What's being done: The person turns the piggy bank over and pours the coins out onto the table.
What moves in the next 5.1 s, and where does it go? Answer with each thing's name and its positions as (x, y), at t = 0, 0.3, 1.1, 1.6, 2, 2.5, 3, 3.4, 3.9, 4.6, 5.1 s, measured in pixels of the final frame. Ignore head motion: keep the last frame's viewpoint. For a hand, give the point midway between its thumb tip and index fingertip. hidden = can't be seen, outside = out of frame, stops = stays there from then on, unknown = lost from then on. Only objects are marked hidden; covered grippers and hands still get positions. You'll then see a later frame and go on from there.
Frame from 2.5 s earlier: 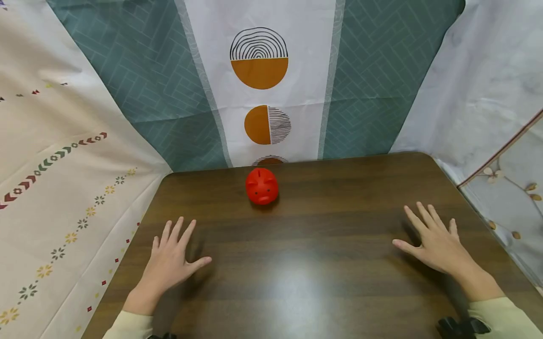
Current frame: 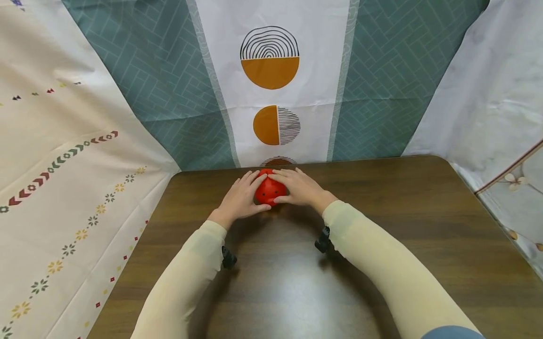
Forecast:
red piggy bank: (270, 189) (269, 189) (270, 192) (275, 201) (285, 209) (296, 214) stops
left hand: (265, 191) (265, 191) (267, 194) (272, 204) (282, 213) (293, 219) (296, 221) (295, 221) (295, 221) (294, 218) (294, 216)
right hand: (269, 189) (269, 189) (272, 194) (277, 204) (287, 212) (298, 219) (302, 222) (302, 224) (301, 223) (301, 219) (303, 212)

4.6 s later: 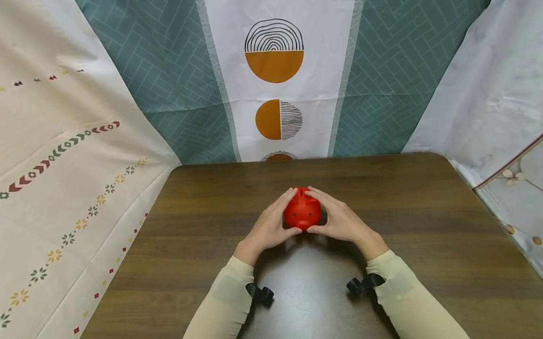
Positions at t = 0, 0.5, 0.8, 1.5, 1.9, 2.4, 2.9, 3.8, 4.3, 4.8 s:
red piggy bank: (302, 210) (302, 206) (301, 204) (299, 203) (299, 201) (298, 201) (300, 200) (302, 198) (302, 199) (295, 197)
round black plug: hidden hidden hidden hidden hidden hidden hidden (306, 219) (305, 214) (298, 208)
left hand: (297, 211) (297, 209) (295, 205) (295, 201) (293, 196) (290, 192) (292, 194) (295, 197) (292, 194) (283, 189)
right hand: (304, 212) (305, 205) (307, 201) (304, 199) (303, 201) (303, 203) (304, 202) (307, 196) (308, 193) (304, 203)

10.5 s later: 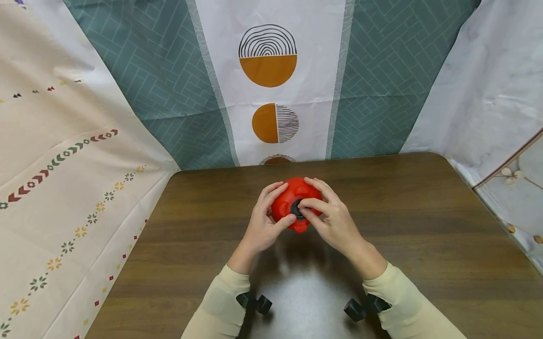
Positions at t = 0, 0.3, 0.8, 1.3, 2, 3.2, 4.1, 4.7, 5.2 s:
red piggy bank: (297, 202) (296, 202) (297, 205) (296, 206) (297, 204) (297, 208) (298, 213) (295, 211) (298, 215)
left hand: (290, 201) (289, 200) (289, 200) (290, 200) (297, 211) (295, 215) (297, 217) (294, 215) (296, 220)
right hand: (298, 210) (297, 212) (297, 211) (297, 212) (299, 209) (298, 213) (298, 218) (295, 217) (298, 222)

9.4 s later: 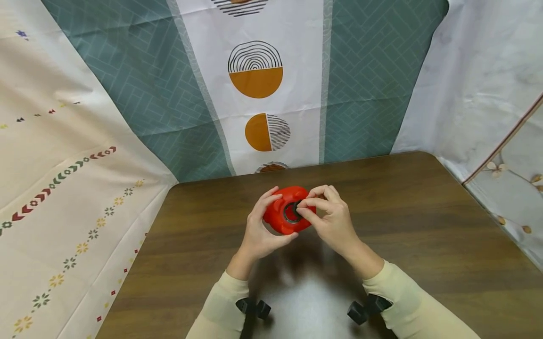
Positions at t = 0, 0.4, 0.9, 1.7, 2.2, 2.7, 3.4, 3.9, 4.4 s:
round black plug: (300, 209) (327, 205) (359, 206) (377, 206) (379, 206) (378, 208) stops
right hand: (296, 210) (324, 206) (356, 209) (375, 208) (376, 209) (375, 210) (376, 200) (328, 202) (299, 202)

